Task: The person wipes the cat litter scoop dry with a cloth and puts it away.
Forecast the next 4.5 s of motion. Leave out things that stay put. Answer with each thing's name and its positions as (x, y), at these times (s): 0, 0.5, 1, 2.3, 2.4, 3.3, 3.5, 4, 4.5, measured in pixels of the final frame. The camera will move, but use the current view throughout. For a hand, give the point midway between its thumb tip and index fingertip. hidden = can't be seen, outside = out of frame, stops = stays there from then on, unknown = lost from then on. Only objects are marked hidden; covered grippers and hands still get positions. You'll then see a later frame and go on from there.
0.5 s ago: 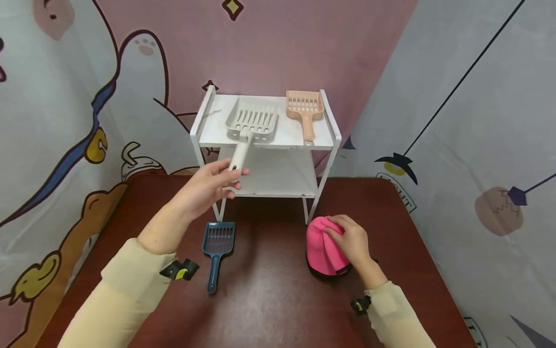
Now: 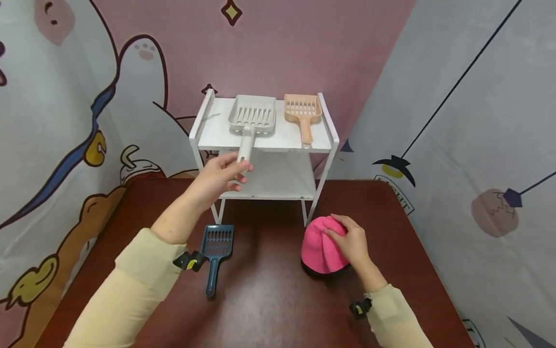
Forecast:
white litter scoop: (250, 123) (251, 123) (255, 118) (263, 112) stops
left hand: (255, 160) (252, 156) (254, 143) (246, 146) (238, 151) (207, 236) (209, 251) (216, 264) (217, 268)

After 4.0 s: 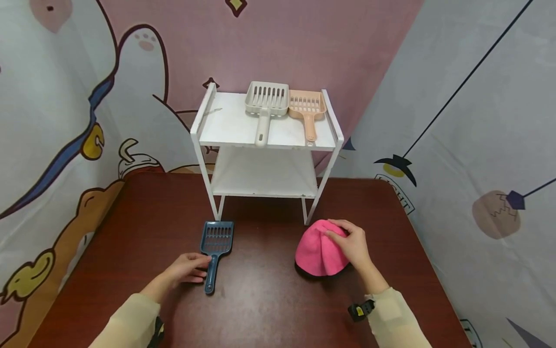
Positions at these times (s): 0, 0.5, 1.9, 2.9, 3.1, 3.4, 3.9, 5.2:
blue litter scoop: (215, 248) (215, 249) (257, 238) (268, 242) (275, 244) (278, 243) (271, 243) (268, 241)
pink cloth: (322, 248) (323, 249) (321, 243) (293, 246) (300, 246) (310, 247) (313, 236) (312, 246)
left hand: (215, 261) (216, 266) (241, 243) (262, 241) (265, 244) (263, 244) (253, 243) (251, 243)
right hand: (333, 226) (334, 226) (332, 219) (279, 233) (285, 235) (299, 230) (312, 218) (300, 229)

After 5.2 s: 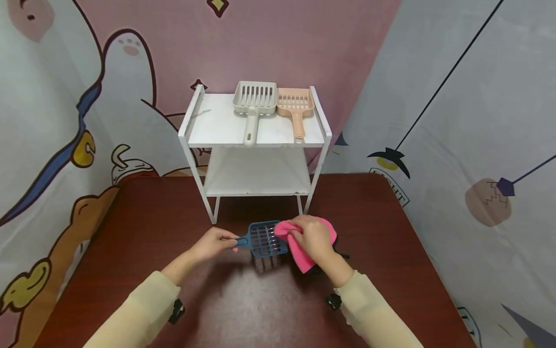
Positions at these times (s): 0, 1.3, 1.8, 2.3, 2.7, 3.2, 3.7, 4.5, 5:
blue litter scoop: (258, 240) (259, 227) (257, 235) (259, 234) (263, 238) (262, 241) (266, 239) (263, 250) (252, 230)
pink cloth: (306, 243) (326, 243) (313, 243) (295, 242) (320, 242) (287, 242) (300, 240) (305, 245) (316, 246)
left hand: (245, 242) (244, 237) (245, 242) (253, 243) (247, 243) (260, 242) (256, 240) (251, 248) (234, 236)
right hand: (294, 227) (320, 223) (312, 221) (280, 232) (312, 222) (279, 222) (294, 220) (294, 228) (309, 226)

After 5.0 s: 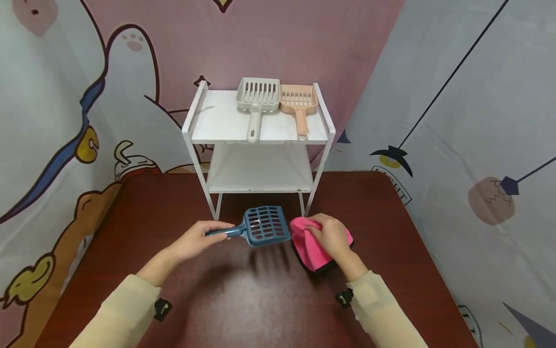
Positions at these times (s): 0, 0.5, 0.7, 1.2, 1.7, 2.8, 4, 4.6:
blue litter scoop: (255, 227) (248, 217) (244, 208) (226, 189) (213, 162) (201, 122) (212, 108) (213, 105)
left hand: (237, 233) (230, 230) (226, 225) (210, 217) (200, 193) (205, 148) (207, 122) (206, 123)

